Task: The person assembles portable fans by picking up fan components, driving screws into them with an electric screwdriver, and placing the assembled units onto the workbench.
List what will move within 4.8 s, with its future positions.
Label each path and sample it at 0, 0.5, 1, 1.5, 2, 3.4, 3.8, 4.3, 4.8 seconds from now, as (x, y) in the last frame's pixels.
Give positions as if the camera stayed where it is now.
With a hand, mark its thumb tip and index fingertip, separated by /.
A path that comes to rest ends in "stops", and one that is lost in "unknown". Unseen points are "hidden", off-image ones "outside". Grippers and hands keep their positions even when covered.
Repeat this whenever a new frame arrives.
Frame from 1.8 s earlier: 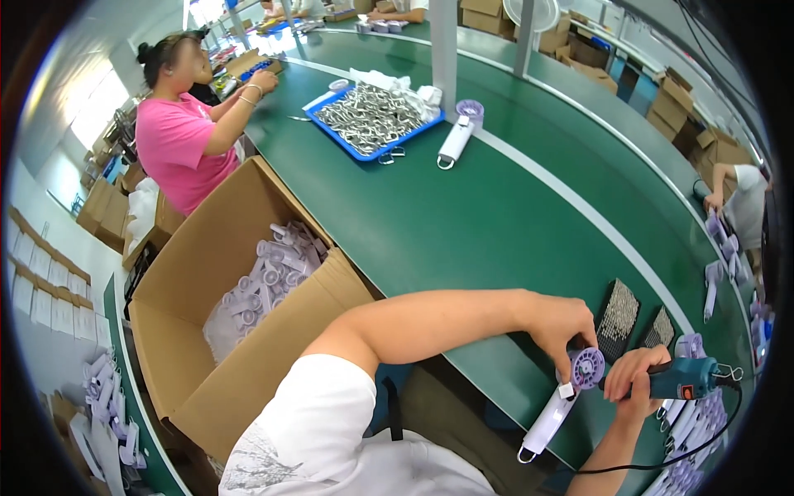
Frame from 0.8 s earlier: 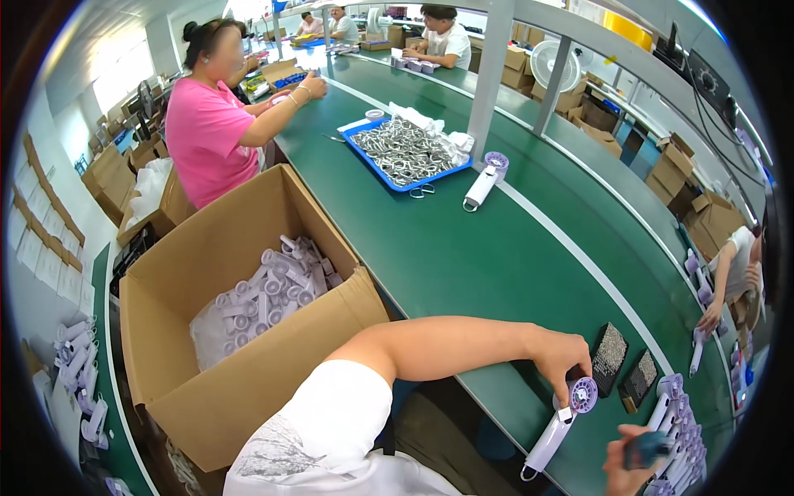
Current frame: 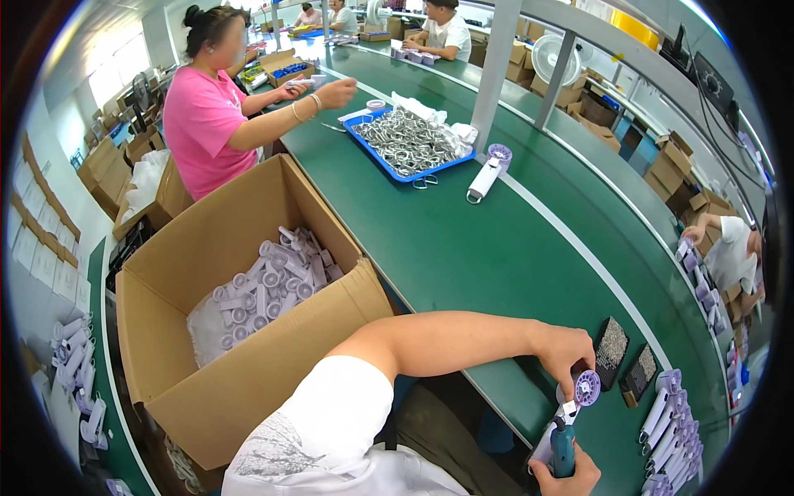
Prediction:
teal electric screwdriver: (563, 449) (568, 451) (559, 456) outside outside hidden (644, 440) (602, 417) (594, 416)
white and purple handheld fan: (568, 414) (573, 414) (574, 423) outside outside stops
white and purple handheld fan: (489, 174) (489, 174) (489, 174) (489, 174) (489, 174) (523, 184) (607, 309) (581, 347) (580, 356)
left hand: (564, 400)/(582, 380) (565, 401)/(582, 382) (558, 382)/(588, 368) (556, 378)/(581, 367) (569, 390)/(584, 376) (515, 184)/(517, 193) (595, 323)/(607, 318) (568, 386)/(590, 370) (569, 391)/(581, 384)
right hand: (536, 460)/(568, 448) (550, 459)/(573, 455) (550, 470)/(578, 462) outside outside outside (617, 423)/(618, 410) (557, 413)/(583, 399) (563, 414)/(582, 408)

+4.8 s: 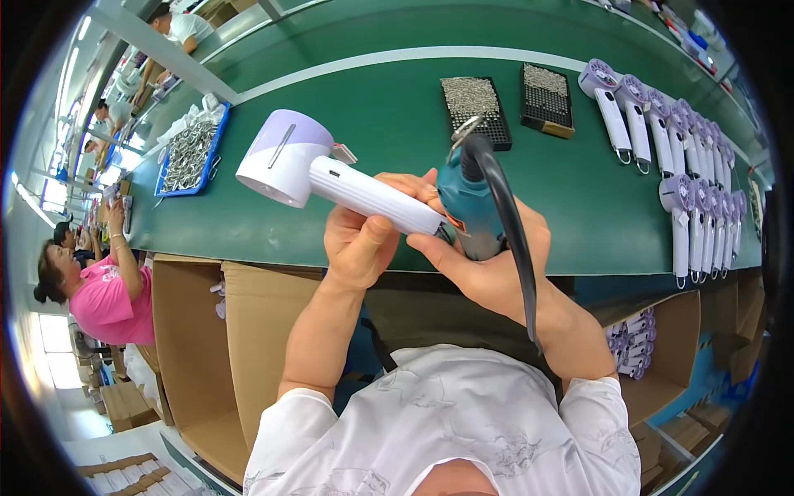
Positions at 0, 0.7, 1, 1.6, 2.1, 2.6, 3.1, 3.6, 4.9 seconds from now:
teal electric screwdriver: (474, 205) (554, 17) (538, 58) (528, 55) (527, 56) (507, 48) (483, 50) (473, 54) (491, 90)
white and purple handheld fan: (341, 181) (387, 74) (407, 105) stops
left hand: (377, 220)/(413, 190) (404, 79)/(409, 102) (421, 112)/(419, 136) (424, 114)/(421, 139) (425, 115)/(422, 140) (425, 114)/(422, 140) (425, 115)/(422, 139) (425, 114)/(421, 138) (431, 118)/(426, 142)
right hand: (422, 238)/(443, 211) outside/(496, 15) (498, 24)/(487, 46) (490, 28)/(482, 50) (486, 34)/(481, 51) (447, 45)/(454, 56) (431, 29)/(437, 51) (414, 49)/(424, 64) (447, 73)/(440, 89)

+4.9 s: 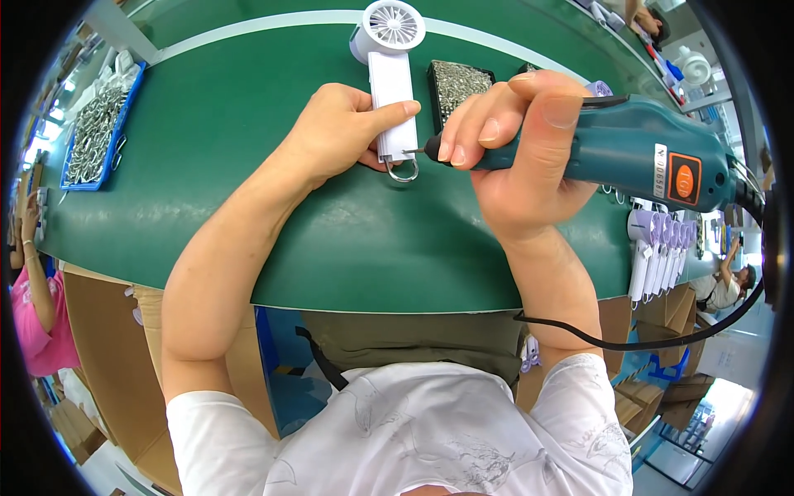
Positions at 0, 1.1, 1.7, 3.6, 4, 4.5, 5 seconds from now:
teal electric screwdriver: (602, 143) (621, 172) (498, 130) (631, 87) (602, 75) (597, 68) (595, 73)
white and purple handheld fan: (391, 84) (399, 77) (338, 227) (425, 254) stops
left hand: (418, 107)/(397, 133) (427, 108)/(395, 136) (342, 264)/(303, 282) (406, 243)/(430, 170) (410, 244)/(437, 170) stops
right hand: (547, 87)/(505, 95) (561, 158)/(534, 100) (452, 153)/(457, 166) (659, 71)/(633, 57) (580, 26)/(545, 36) (564, 25)/(536, 43) (549, 27)/(531, 41)

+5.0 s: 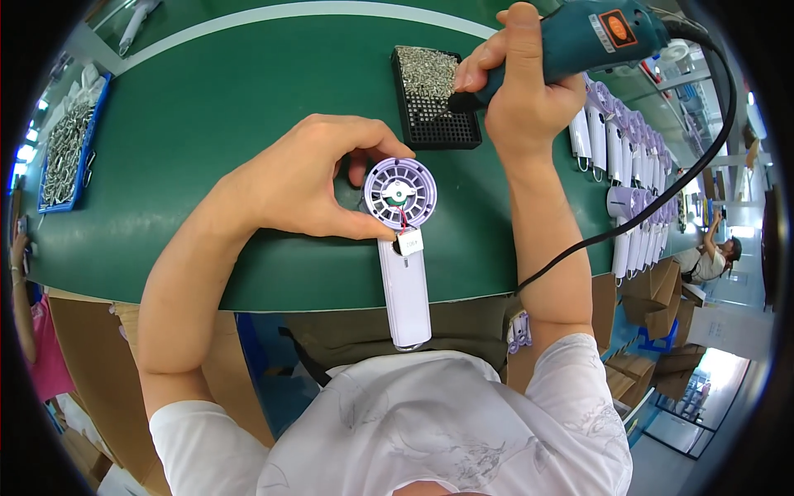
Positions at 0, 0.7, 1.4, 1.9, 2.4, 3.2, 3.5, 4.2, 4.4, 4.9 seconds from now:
teal electric screwdriver: (568, 52) (592, 157) (517, 112) (508, 127) (672, 102) (635, 84) (625, 80) (616, 72) (599, 62) (624, 76)
white and purple handheld fan: (403, 249) (402, 253) (409, 247) (421, 245) (394, 246) (399, 247) stops
left hand: (386, 234)/(405, 165) (384, 236)/(402, 168) (397, 234)/(412, 169) (404, 225)/(414, 169) (378, 229)/(396, 164) (375, 233)/(400, 164) stops
right hand: (518, 6)/(499, 22) (684, 157)/(511, 59) (419, 140)/(410, 115) (410, 148)/(420, 147) (696, 81)/(633, 25) (625, 50)/(595, 57) (612, 40)/(583, 51) (597, 33)/(571, 58) (573, 19)/(556, 43) (595, 36)/(580, 40)

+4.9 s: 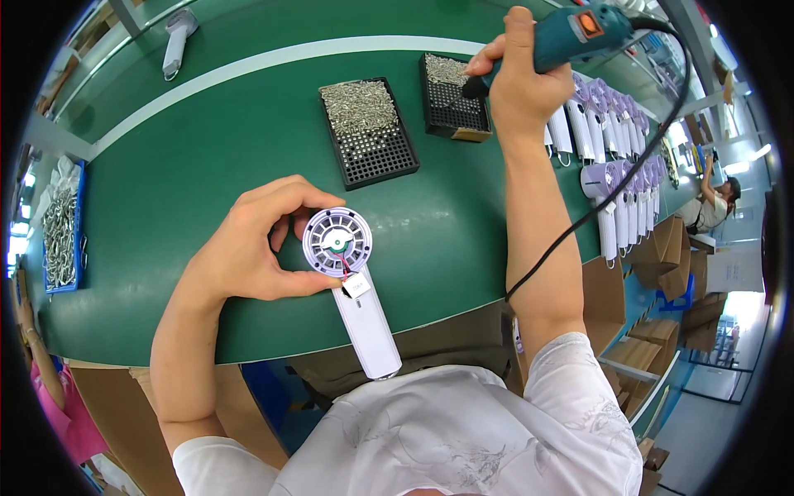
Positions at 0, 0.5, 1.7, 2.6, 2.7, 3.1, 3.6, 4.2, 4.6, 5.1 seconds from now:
teal electric screwdriver: (556, 47) (544, 136) (398, 65) (475, 46) (473, 46) (441, 40) (482, 36) (474, 190) (465, 169) (523, 164)
white and purple handheld fan: (355, 290) (374, 280) (374, 278) (373, 282) (373, 283) (374, 282) (374, 282) (378, 280) (386, 276) (416, 255)
left hand: (333, 280)/(339, 210) (351, 272)/(353, 205) (353, 272)/(337, 206) (351, 275)/(349, 205) (350, 275)/(350, 204) (351, 272)/(349, 202) (351, 273)/(349, 204) (353, 273)/(351, 204) (360, 265)/(363, 199) (399, 243)/(396, 187)
right hand: (511, 14)/(500, 23) (685, 132)/(541, 36) (278, 136)/(304, 130) (413, 31)/(390, 37) (411, 32)/(389, 38) (356, 45)/(360, 60) (401, 5)/(390, 25) (717, 223)/(351, 95) (648, 177)/(372, 104) (475, 214)/(460, 177)

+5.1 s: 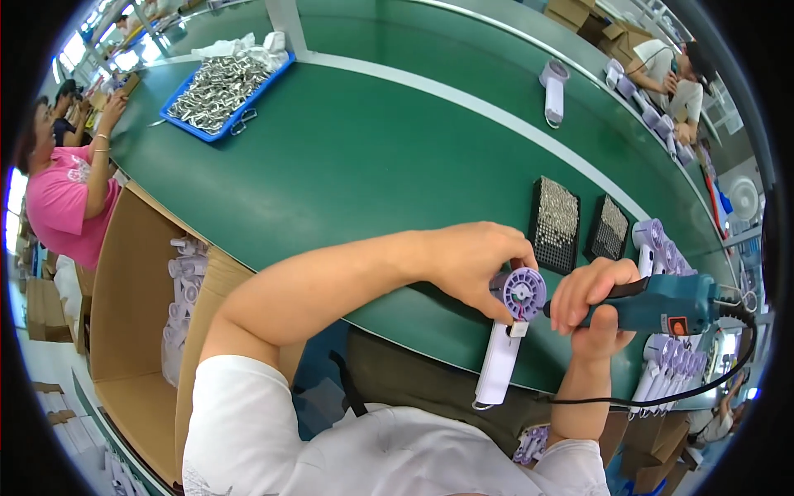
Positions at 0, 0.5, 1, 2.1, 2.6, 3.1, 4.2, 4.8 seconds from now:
teal electric screwdriver: (645, 305) (628, 281) (663, 486) outside (629, 476) (651, 444) (594, 308) (699, 211)
white and purple handheld fan: (509, 335) (519, 338) (556, 360) (633, 361) stops
white and purple handheld fan: (553, 92) (553, 92) (553, 92) (553, 92) (569, 104) (587, 92) (463, 174) (470, 149)
left hand: (505, 317)/(531, 274) (513, 315)/(542, 285) (554, 342)/(573, 303) (648, 342)/(664, 302) (601, 117)/(570, 103) (607, 90)/(607, 107) (488, 283)/(507, 244) (495, 171)/(479, 187)
right hand: (605, 322)/(599, 294) (570, 309)/(576, 285) (654, 490)/(657, 466) outside/(612, 493) (607, 488)/(603, 472) (632, 441)/(622, 442) (495, 312)/(521, 292) (669, 152)/(648, 164)

